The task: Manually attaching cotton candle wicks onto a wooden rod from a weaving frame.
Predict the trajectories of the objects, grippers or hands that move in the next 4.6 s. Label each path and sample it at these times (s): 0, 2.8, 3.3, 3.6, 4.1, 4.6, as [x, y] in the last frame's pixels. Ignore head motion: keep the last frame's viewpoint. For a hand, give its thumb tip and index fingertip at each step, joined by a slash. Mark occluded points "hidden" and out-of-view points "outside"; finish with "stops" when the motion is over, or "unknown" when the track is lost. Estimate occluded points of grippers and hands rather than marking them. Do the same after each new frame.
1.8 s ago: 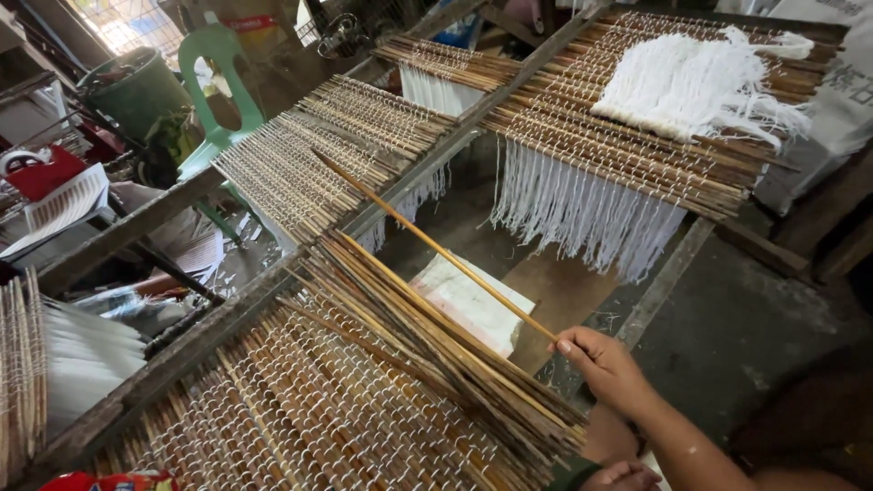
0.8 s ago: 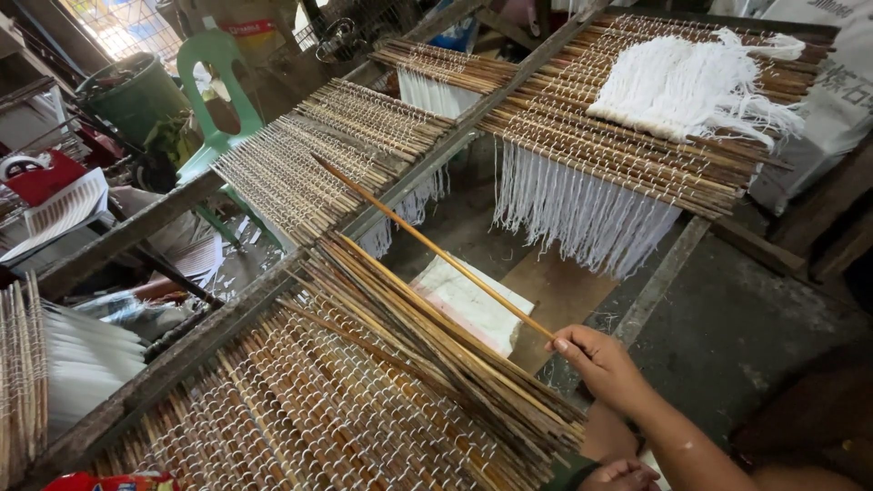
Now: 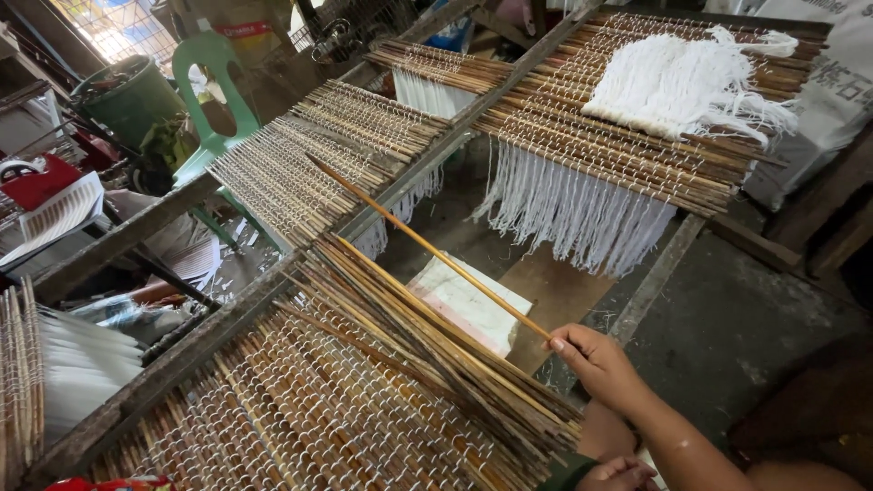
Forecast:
long wooden rod: [446, 261] hidden hidden hidden outside outside
bundle of white cotton wicks: hidden [793, 445] [794, 443] [776, 471] outside outside
left hand: [642, 461]/[655, 471] [763, 426]/[770, 435] [771, 428]/[776, 433] [760, 443]/[762, 426] [776, 420]/[775, 397] [860, 475]/[845, 469]

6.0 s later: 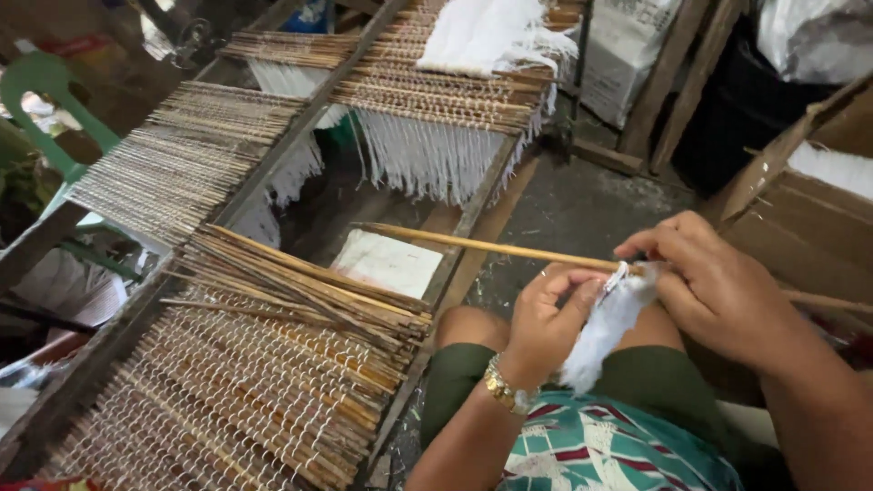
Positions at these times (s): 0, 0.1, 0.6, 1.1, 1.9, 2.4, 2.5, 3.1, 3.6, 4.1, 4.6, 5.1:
long wooden rod: [614, 267] [622, 270] [616, 261] [611, 263] [619, 262] [615, 265] [604, 268] [604, 279] [630, 285] [643, 298] [656, 289] [666, 269]
bundle of white cotton wicks: [606, 325] [619, 326] [621, 319] [625, 335] [625, 328] [624, 337] [616, 342] [615, 336] [656, 352] [683, 348] [695, 352] [689, 344]
left hand: [596, 283]/[607, 277] [605, 285]/[617, 280] [603, 285]/[612, 281] [616, 293]/[604, 267] [555, 262]/[572, 269] [576, 270]/[600, 281] [584, 279]/[599, 274] [598, 299]/[594, 293] [613, 293]/[630, 297] [678, 307]/[681, 308] [651, 289]/[660, 287] [657, 294]/[640, 245]
right hand: [660, 270]/[624, 255] [620, 284]/[624, 263] [644, 262]/[638, 263] [635, 266]/[632, 264] [631, 272]/[640, 269] [625, 275]/[635, 273] [621, 279]/[629, 275] [619, 289]/[625, 281] [643, 303]/[663, 290] [672, 307]/[677, 308] [680, 297]/[686, 296] [695, 292]/[694, 274]

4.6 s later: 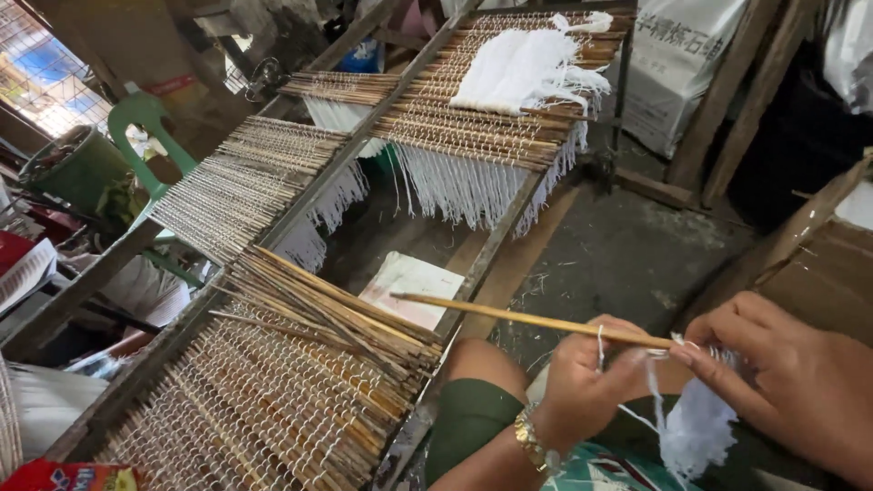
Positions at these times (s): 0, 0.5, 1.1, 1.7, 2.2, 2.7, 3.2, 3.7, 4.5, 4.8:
long wooden rod: [662, 342] [670, 323] [659, 303] [679, 294] [632, 270] [631, 262] [657, 247] [643, 250] [616, 256] [612, 261]
bundle of white cotton wicks: [700, 413] [692, 404] [673, 358] [721, 369] [653, 357] [669, 336] [679, 341] [674, 342] [663, 344] [670, 354]
left hand: [643, 345]/[656, 343] [655, 349]/[643, 296] [658, 321]/[652, 324] [621, 304]/[614, 296] [564, 256]/[572, 278] [473, 254]/[482, 268] [475, 255]/[487, 272] [549, 323]/[547, 342] [678, 303]/[682, 278] [672, 314]/[675, 294]
right hand: [685, 353]/[695, 352] [699, 350]/[702, 330] [728, 342]/[677, 300] [726, 325]/[694, 291] [664, 293]/[647, 267] [695, 274]/[689, 257] [721, 255]/[717, 242] unknown

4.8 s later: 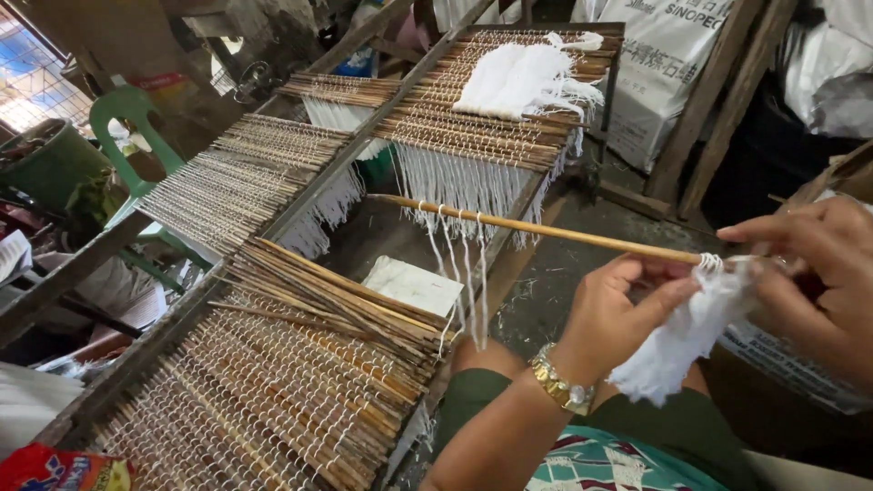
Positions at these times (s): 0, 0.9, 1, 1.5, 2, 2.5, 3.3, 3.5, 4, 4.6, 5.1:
bundle of white cotton wicks: [686, 327] [670, 322] [672, 325] [687, 326] [675, 321] [672, 325] [667, 330] [666, 315] [665, 335] [668, 328] [654, 328]
left hand: [691, 287]/[690, 272] [657, 285]/[663, 285] [658, 284]/[669, 281] [664, 284]/[668, 273] [660, 281]/[668, 274] [623, 258]/[650, 258] [611, 262]/[633, 269] [653, 280]/[660, 273] [644, 288]/[626, 278] [656, 294]/[646, 280] [602, 268]/[607, 262]
right hand: [755, 265]/[730, 232] [692, 266]/[699, 259] [677, 271]/[699, 263] [703, 253]/[704, 256] [698, 255]/[705, 260] [696, 254]/[703, 263] [683, 271]/[689, 268] [679, 267]/[686, 266] [689, 268]/[683, 266] [688, 256]/[688, 258] [692, 271]/[678, 252]

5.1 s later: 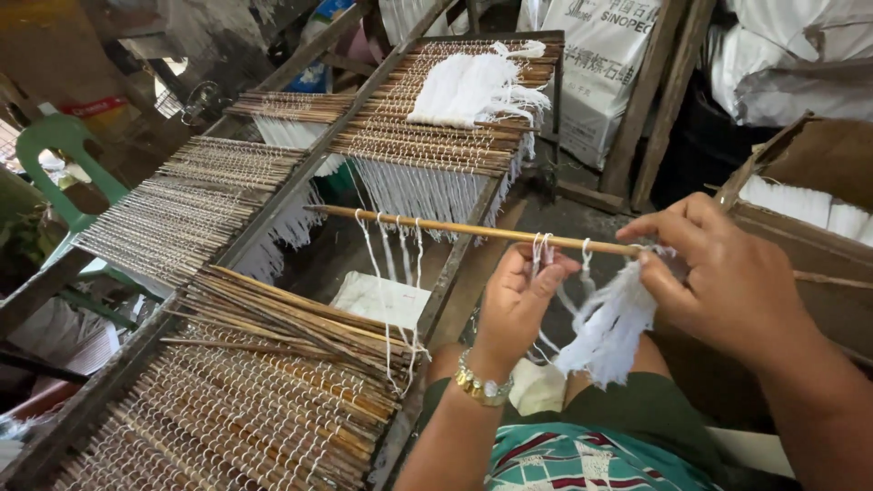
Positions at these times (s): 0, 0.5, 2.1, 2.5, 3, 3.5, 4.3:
long wooden rod: [580, 244] [577, 242] [590, 185] [575, 207] [568, 214] [559, 220] [556, 218]
bundle of white cotton wicks: [614, 321] [624, 316] [649, 262] [621, 297] [626, 288] [613, 299] [625, 314]
left hand: [559, 267]/[564, 260] [529, 254]/[534, 246] [618, 204]/[638, 191] [632, 235]/[630, 224] [597, 235]/[614, 231] [611, 250]/[604, 234] [528, 233]/[540, 235]
right hand: [644, 262]/[629, 245] [653, 258]/[636, 243] [670, 211]/[661, 188] [670, 216]/[656, 210] [647, 227]/[653, 228] [654, 222]/[638, 223] [661, 235]/[638, 223]

